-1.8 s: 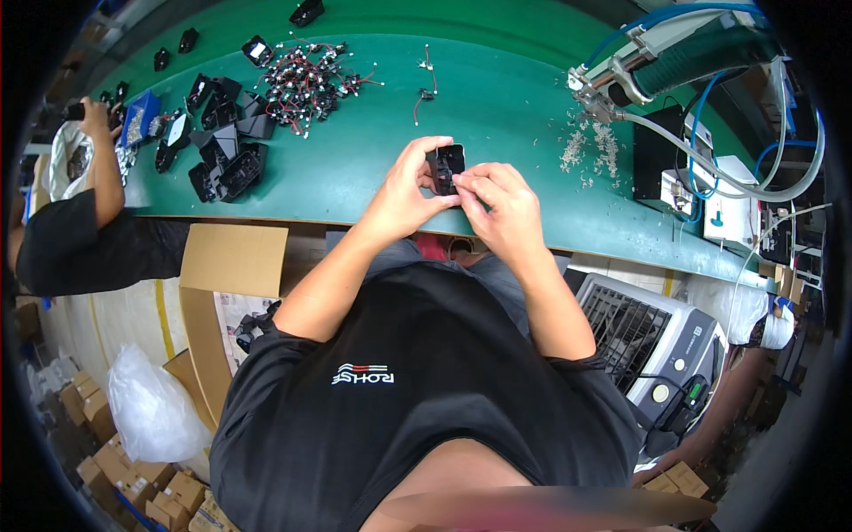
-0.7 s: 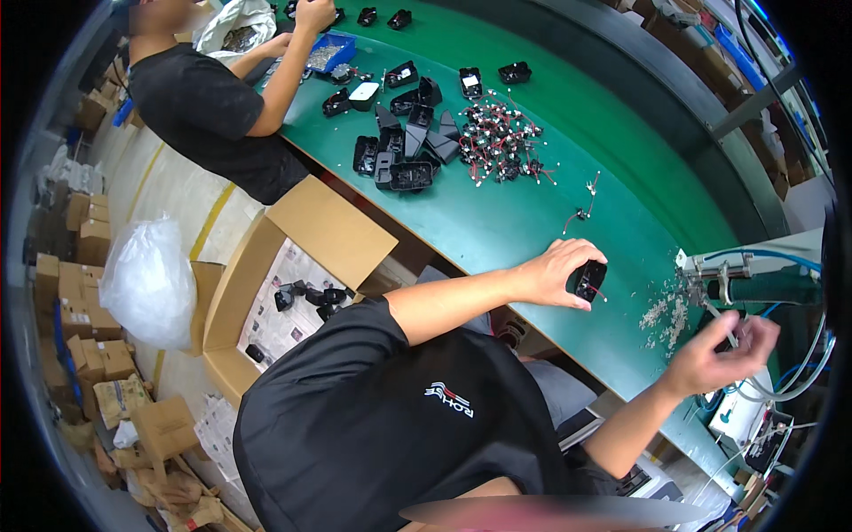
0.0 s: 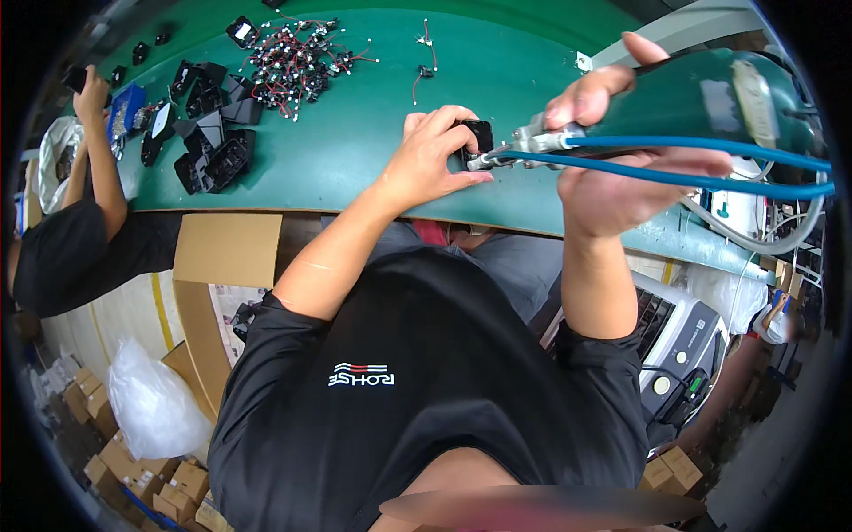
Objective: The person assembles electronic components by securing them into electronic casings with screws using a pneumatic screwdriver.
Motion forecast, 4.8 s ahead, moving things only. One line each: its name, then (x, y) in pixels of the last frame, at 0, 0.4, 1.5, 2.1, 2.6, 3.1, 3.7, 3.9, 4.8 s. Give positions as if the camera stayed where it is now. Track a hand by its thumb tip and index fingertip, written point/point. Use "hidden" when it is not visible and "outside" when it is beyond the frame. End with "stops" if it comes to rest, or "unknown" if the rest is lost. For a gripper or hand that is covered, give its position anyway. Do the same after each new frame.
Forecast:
black plastic casing: (475, 142) (473, 144) (474, 153) (471, 152) (404, 61) (366, 28) outside stops
black plastic casing: (229, 161) (229, 161) (229, 161) (229, 161) (229, 161) (229, 161) (229, 161) (239, 160) (404, 156)
green pneumatic screwdriver: (672, 109) (651, 103) (623, 81) (593, 51) (717, 110) (705, 62) stops
small circuit board with red wires: (425, 72) (425, 72) (425, 72) (425, 72) (425, 72) (425, 72) (411, 86) (466, 128) (481, 175)
left hand: (481, 180)/(476, 141) (480, 180)/(479, 140) (482, 184)/(479, 123) (478, 181)/(472, 118) (387, 19)/(435, 56) outside (241, 183)/(207, 153) (264, 175)/(231, 149) (428, 180)/(398, 118)
right hand: (733, 192)/(623, 33) (705, 192)/(607, 48) (686, 152)/(570, 32) (651, 95)/(549, 19) (767, 154)/(703, 61) (744, 169)/(769, 154) (427, 87)/(416, 75) (454, 124)/(455, 115) (484, 170)/(496, 167)

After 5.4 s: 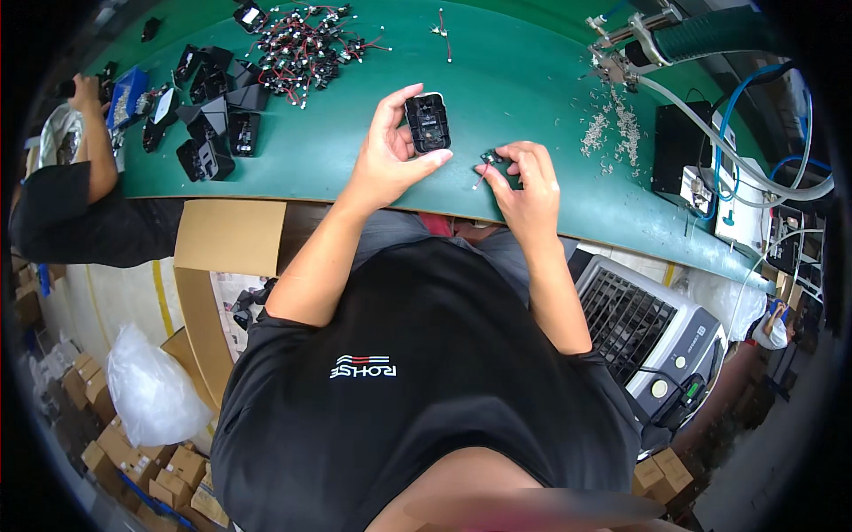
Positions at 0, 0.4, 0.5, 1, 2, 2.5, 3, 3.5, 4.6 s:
black plastic casing: (427, 124) (448, 140) (449, 139) (443, 136) (454, 146) (459, 151) (463, 151) (474, 132) (471, 138)
green pneumatic screwdriver: (699, 37) (699, 37) (699, 37) (699, 37) (699, 37) (699, 37) (699, 37) (699, 37) (650, 100)
small circuit board with red wires: (491, 160) (508, 170) (508, 166) (490, 171) (461, 155) (468, 158) (469, 143) (472, 139) hidden
left hand: (449, 156)/(421, 85) (454, 173)/(442, 100) (454, 173)/(442, 100) (459, 172)/(442, 98) (465, 178)/(463, 106) (464, 184)/(470, 110) (473, 167)/(486, 108) (480, 167)/(479, 99) (481, 173)/(482, 131)
right hand: (484, 167)/(502, 157) (501, 164)/(507, 159) (501, 164)/(505, 159) (495, 175)/(497, 170) (472, 162)/(475, 156) (473, 167)/(477, 160) (485, 158)/(479, 146) (667, 99)/(722, 80) (728, 211)/(623, 43)

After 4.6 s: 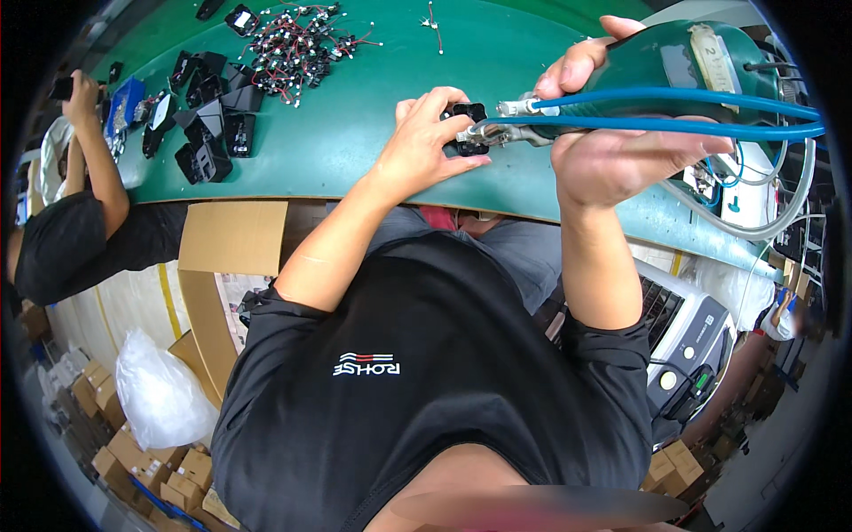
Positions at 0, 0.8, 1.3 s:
green pneumatic screwdriver: (646, 82) (711, 85) (633, 60)
left hand: (478, 164)/(477, 122) (480, 161)/(472, 99) (482, 164)/(477, 80)
right hand: (730, 191)/(610, 21) (763, 172)/(690, 8) (724, 176)/(590, 1)

